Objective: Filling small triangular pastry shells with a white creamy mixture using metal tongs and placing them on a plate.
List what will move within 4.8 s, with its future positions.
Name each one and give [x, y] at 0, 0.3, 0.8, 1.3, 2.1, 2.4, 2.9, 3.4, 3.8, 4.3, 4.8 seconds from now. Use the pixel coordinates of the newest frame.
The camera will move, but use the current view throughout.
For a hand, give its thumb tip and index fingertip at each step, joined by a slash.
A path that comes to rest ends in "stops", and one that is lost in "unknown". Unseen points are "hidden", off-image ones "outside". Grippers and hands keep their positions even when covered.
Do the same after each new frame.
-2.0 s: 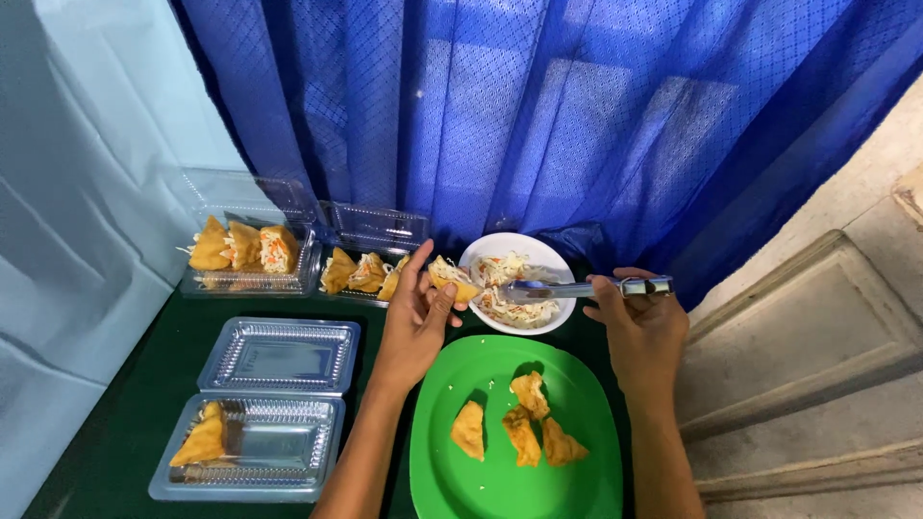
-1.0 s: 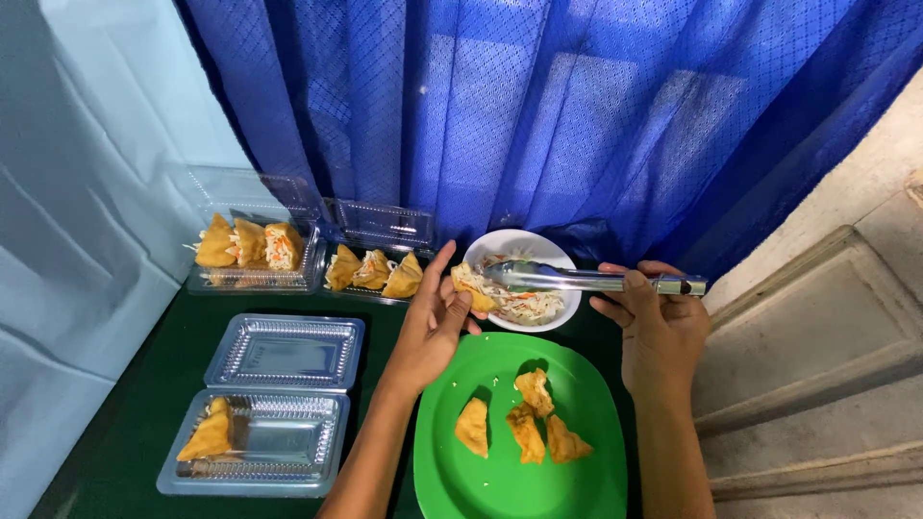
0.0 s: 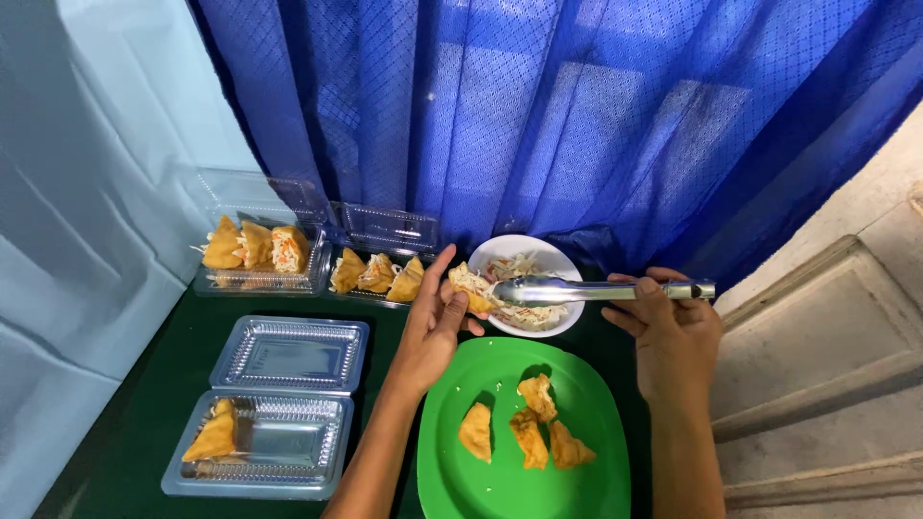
metal tongs: [603, 291] [594, 290] [594, 293] [587, 288] [580, 286] [570, 296] [555, 299] stops
stuffed triangular pastry shell: [472, 290] [475, 294] [478, 294] [479, 296] [469, 292] [462, 286] [442, 271] [449, 274] [476, 294] [477, 295] [467, 307]
left hand: [458, 297]/[450, 249] [466, 299]/[462, 253] [469, 302]/[468, 258] [471, 305]/[472, 266] [478, 305]/[463, 262] [469, 300]/[451, 258] [451, 281]/[421, 240] [456, 287]/[423, 239] [484, 310]/[459, 247] [487, 311]/[469, 254] [478, 322]/[463, 266]
right hand: [651, 281]/[656, 276] [637, 281]/[642, 278] [627, 283]/[634, 276] [628, 281]/[633, 277] [590, 288]/[613, 283] [594, 308]/[617, 286] [548, 336]/[546, 329] [470, 367]/[458, 363] [501, 301]/[498, 296] [500, 315]/[503, 282] [530, 335]/[530, 352]

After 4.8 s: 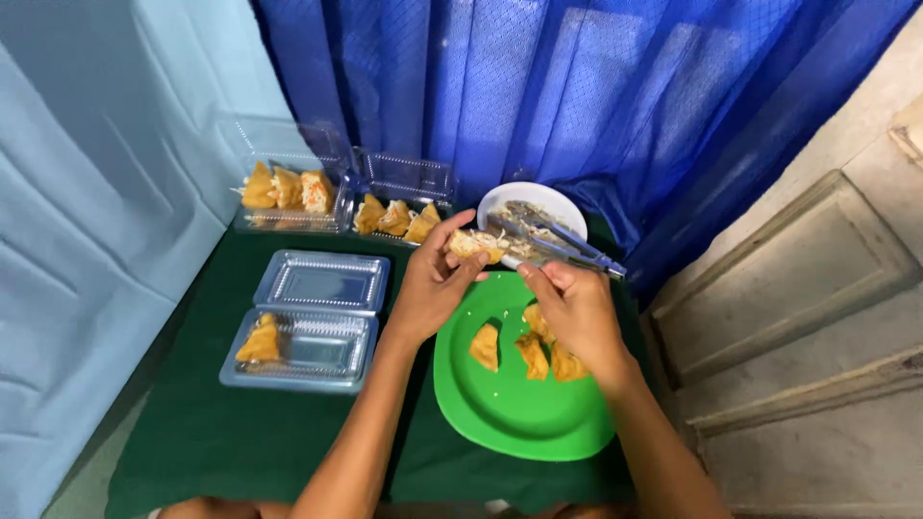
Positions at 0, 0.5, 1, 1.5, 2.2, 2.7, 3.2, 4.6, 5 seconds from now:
metal tongs: [558, 241] [558, 241] [558, 241] [558, 241] [558, 241] [558, 241] [558, 241] [572, 234] [568, 204]
stuffed triangular pastry shell: [476, 247] [405, 312] [378, 345] [414, 350] [418, 339] [523, 336] [525, 317] [501, 224] [492, 218]
left hand: [486, 258]/[472, 212] [415, 324]/[386, 280] [391, 359]/[354, 313] [439, 369]/[410, 326] [421, 368]/[412, 302] [504, 350]/[515, 336] [521, 350]/[522, 292] [496, 230]/[501, 212] [484, 222]/[486, 195]
right hand: [531, 274]/[531, 290] [485, 317]/[504, 359] [453, 372]/[471, 373] [450, 374]/[431, 321] [456, 359]/[448, 329] [530, 350]/[519, 334] [537, 336]/[539, 292] [583, 262]/[599, 240] [566, 212]/[577, 191]

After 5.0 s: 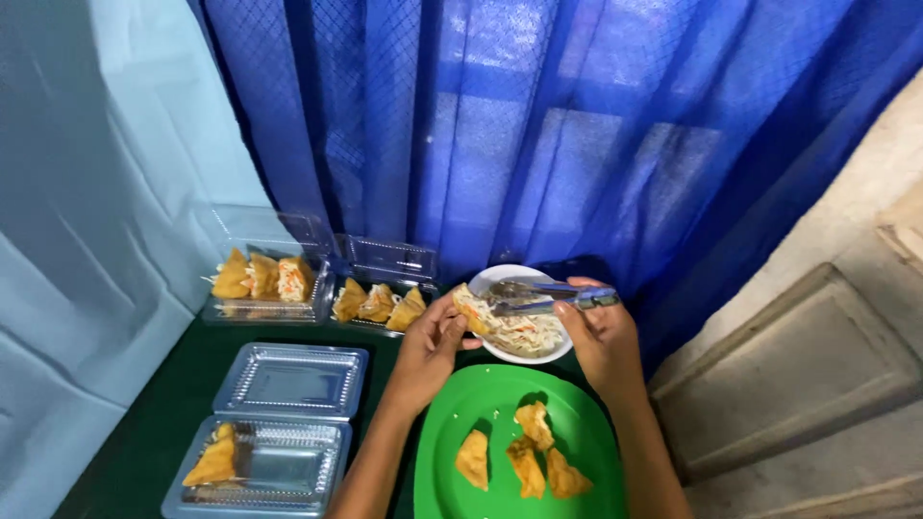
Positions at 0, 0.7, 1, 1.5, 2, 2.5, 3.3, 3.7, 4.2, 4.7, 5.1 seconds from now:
metal tongs: [554, 297] [576, 307] [570, 311] [589, 309] [580, 313] [601, 302] [561, 303] [585, 296] [580, 295] [571, 301] [569, 299]
stuffed triangular pastry shell: [473, 311] [475, 310] [475, 310] [472, 307] [471, 310] [464, 309] [461, 300] [461, 303] [475, 309] [456, 297] [458, 298]
left hand: [463, 318]/[467, 286] [468, 319]/[474, 290] [468, 320]/[473, 288] [464, 317]/[466, 283] [485, 340]/[467, 286] [486, 334]/[462, 285] [481, 326]/[443, 277] [481, 327]/[443, 275] [491, 335]/[454, 278] [473, 319]/[433, 271] [476, 320]/[436, 272]
right hand: [551, 308]/[563, 283] [615, 310]/[614, 303] [595, 320]/[601, 306] [624, 316]/[628, 305] [614, 320]/[619, 311] [617, 305]/[634, 300] [569, 307]/[581, 294] [619, 292]/[622, 293] [620, 292]/[624, 290] [584, 298]/[595, 297] [583, 295]/[591, 294]

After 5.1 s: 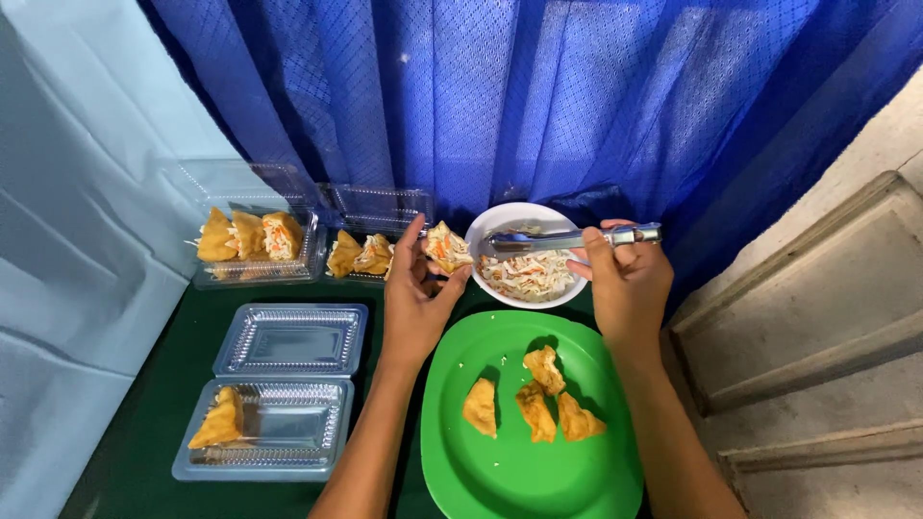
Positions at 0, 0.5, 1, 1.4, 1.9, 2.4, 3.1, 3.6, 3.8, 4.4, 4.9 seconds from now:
metal tongs: [573, 239] [572, 238] [565, 243] [562, 247] [566, 245] [584, 237] [552, 258] [560, 270] stops
stuffed triangular pastry shell: [447, 248] [459, 255] [457, 255] [452, 256] [458, 254] [456, 253] [468, 264] [492, 267] [497, 268] [491, 279] [493, 278]
left hand: [468, 272]/[420, 221] [484, 281]/[437, 223] [481, 280]/[435, 223] [478, 281]/[436, 225] [481, 280]/[436, 224] [479, 280]/[434, 223] [487, 290]/[448, 233] [506, 302]/[473, 238] [500, 301]/[474, 240] [500, 305]/[489, 259] [500, 302]/[499, 272]
right hand: [588, 234]/[597, 232] [614, 230]/[621, 229] [606, 234]/[608, 239] [595, 238]/[603, 242] [603, 239]/[610, 237] [623, 238]/[632, 233] [577, 279]/[607, 260] [506, 298]/[511, 264] [512, 291]/[516, 264] [510, 299]/[511, 269] [507, 296]/[517, 263]

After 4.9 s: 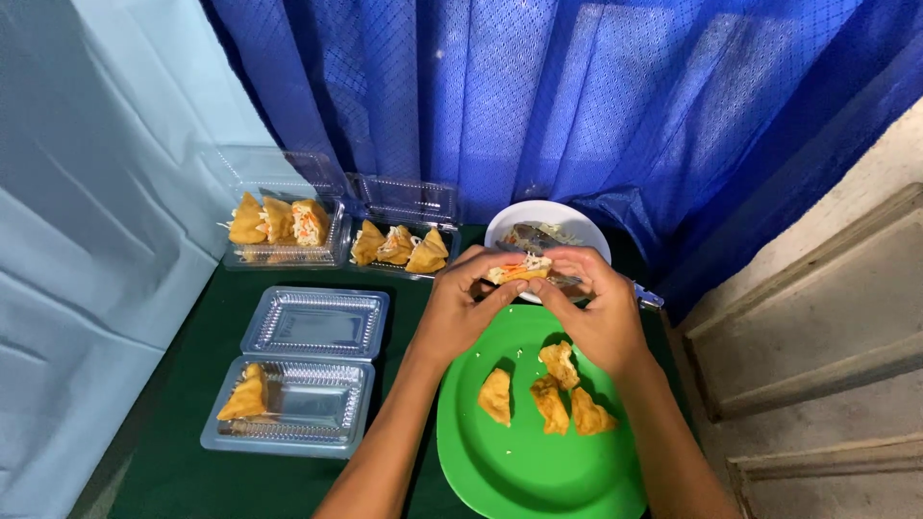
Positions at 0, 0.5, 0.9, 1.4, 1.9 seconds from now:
left hand: [525, 292]/[525, 262] [523, 277]/[523, 245] [507, 274]/[512, 254] [505, 280]/[512, 260] [504, 286]/[501, 265]
right hand: [531, 287]/[543, 255] [538, 266]/[545, 245] [528, 276]/[528, 242] [523, 286]/[525, 250] [522, 290]/[519, 260]

